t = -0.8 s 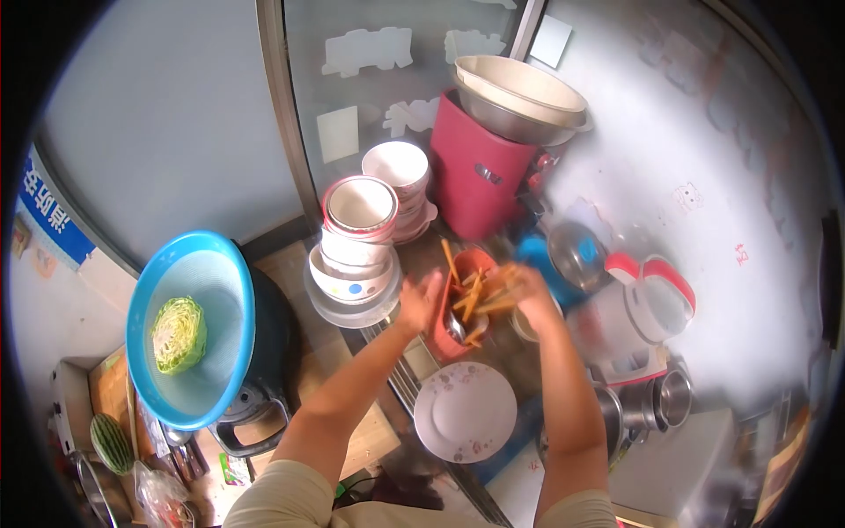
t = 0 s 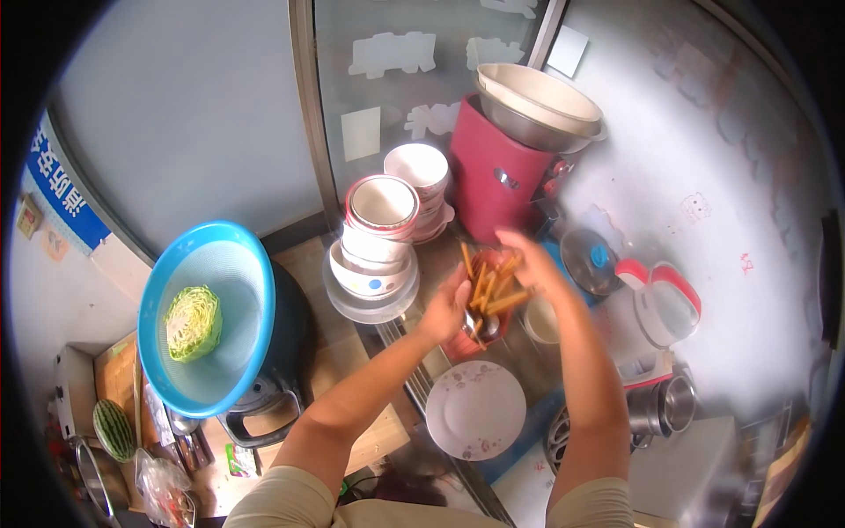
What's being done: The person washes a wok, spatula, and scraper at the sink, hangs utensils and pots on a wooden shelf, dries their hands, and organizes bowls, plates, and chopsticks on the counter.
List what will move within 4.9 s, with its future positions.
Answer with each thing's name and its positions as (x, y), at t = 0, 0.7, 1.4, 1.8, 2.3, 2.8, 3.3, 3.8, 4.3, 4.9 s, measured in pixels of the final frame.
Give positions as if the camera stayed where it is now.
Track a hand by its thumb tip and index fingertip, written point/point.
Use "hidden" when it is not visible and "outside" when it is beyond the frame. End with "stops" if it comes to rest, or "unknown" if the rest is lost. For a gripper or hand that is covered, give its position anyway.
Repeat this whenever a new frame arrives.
orange holder with chopsticks: (478, 308) (472, 282) (453, 251) stops
stack of mixed bowls on plates: (375, 248) (375, 248) (373, 251) (353, 236) (345, 230) stops
small cream bowl: (541, 321) (541, 321) (541, 321) (541, 321) (541, 321) (541, 321) (460, 319) (381, 196) (414, 159) (416, 168)
left hand: (468, 287)/(462, 263) (465, 304)/(434, 251) (370, 320)/(368, 314) (330, 286)/(327, 282) (348, 310)/(336, 293) (401, 361)/(413, 345) (421, 336)/(409, 311) (338, 290)/(324, 258) (353, 313)/(344, 288) (422, 380)/(433, 367)
right hand: (502, 259)/(497, 239) (466, 281)/(503, 259) (415, 278)/(413, 277) (373, 270)/(377, 269) (390, 299)/(393, 287) (487, 316)/(484, 319) (458, 342)/(449, 339) (398, 223)/(388, 230) (404, 161)/(405, 166) (482, 404)/(488, 391)

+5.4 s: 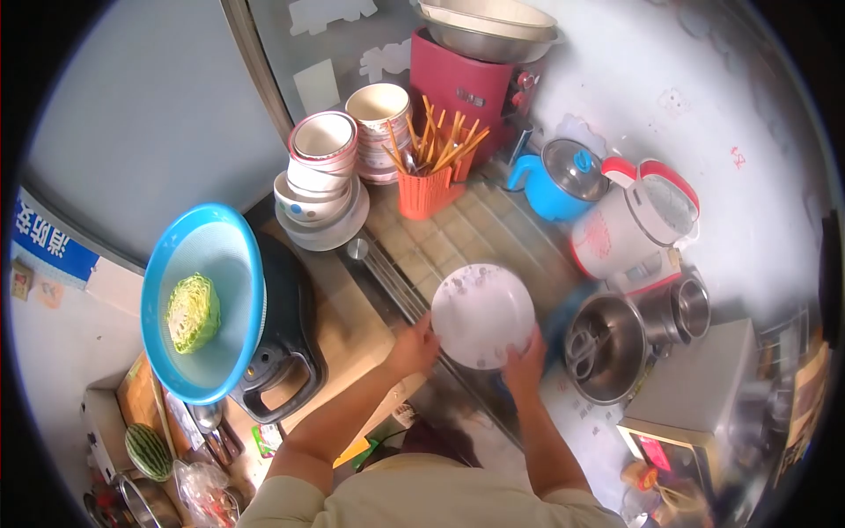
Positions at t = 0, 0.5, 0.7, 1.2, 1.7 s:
white floral plate: (483, 315) (470, 251) (481, 235) (492, 230) (492, 230)
left hand: (439, 339)/(435, 313) (440, 299)/(432, 270) (448, 289)/(444, 257) (489, 336)/(497, 314) (568, 358)/(571, 341)
right hand: (510, 349)/(536, 327) (492, 288)/(511, 273) (498, 275)/(516, 264) (521, 358)/(522, 343) (575, 383)/(573, 371)

